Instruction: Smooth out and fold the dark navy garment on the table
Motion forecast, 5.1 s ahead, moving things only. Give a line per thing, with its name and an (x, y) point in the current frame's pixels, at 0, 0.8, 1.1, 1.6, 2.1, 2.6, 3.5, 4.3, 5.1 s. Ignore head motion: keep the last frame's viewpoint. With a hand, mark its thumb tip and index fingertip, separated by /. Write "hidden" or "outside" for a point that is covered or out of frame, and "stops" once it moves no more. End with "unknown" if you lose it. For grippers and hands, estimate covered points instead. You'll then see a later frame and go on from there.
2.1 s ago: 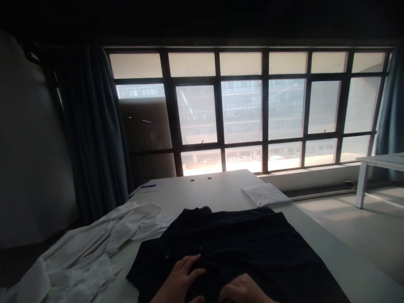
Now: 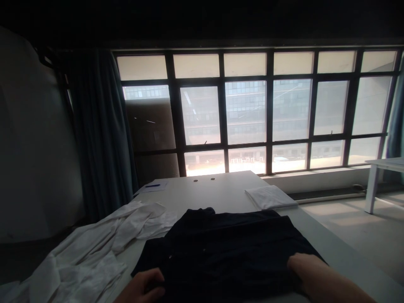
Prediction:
dark navy garment: (230, 255) (230, 254) (230, 254) (230, 253) (230, 254) (231, 252) (230, 253) (235, 278) (236, 279)
right hand: (304, 283)/(296, 280) (302, 244)/(302, 247) (305, 249)/(307, 253) (301, 247)/(300, 247) (280, 266)/(270, 248) (235, 288)/(223, 270) (254, 272)/(246, 245) (289, 272)/(293, 271) (213, 234)/(216, 232)

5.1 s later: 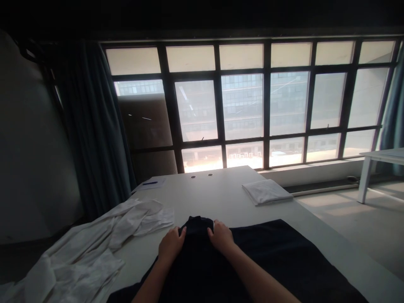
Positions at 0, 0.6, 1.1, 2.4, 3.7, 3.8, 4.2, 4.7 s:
dark navy garment: (232, 271) (232, 276) (233, 275) (233, 275) (232, 271) (232, 271) (231, 265) (231, 261)
left hand: (184, 229)/(181, 232) (185, 227)/(187, 226) (183, 230)/(185, 232) (181, 232)/(177, 237) (180, 234)/(177, 241) (178, 236)/(176, 240) (178, 224)/(176, 229) (175, 230)/(175, 233)
right hand: (210, 229)/(213, 227) (213, 230)/(212, 228) (213, 231)/(212, 222) (194, 273)/(194, 260) (279, 230)/(285, 225) (281, 230)/(285, 226) (275, 210)/(279, 210) (287, 211)/(287, 212)

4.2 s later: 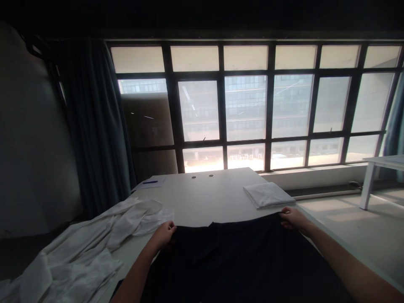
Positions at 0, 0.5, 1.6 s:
left hand: (178, 224)/(176, 229) (175, 230)/(174, 233) (183, 244)/(188, 243)
right hand: (277, 213)/(281, 213) (290, 214)/(290, 216) (298, 235)/(291, 231)

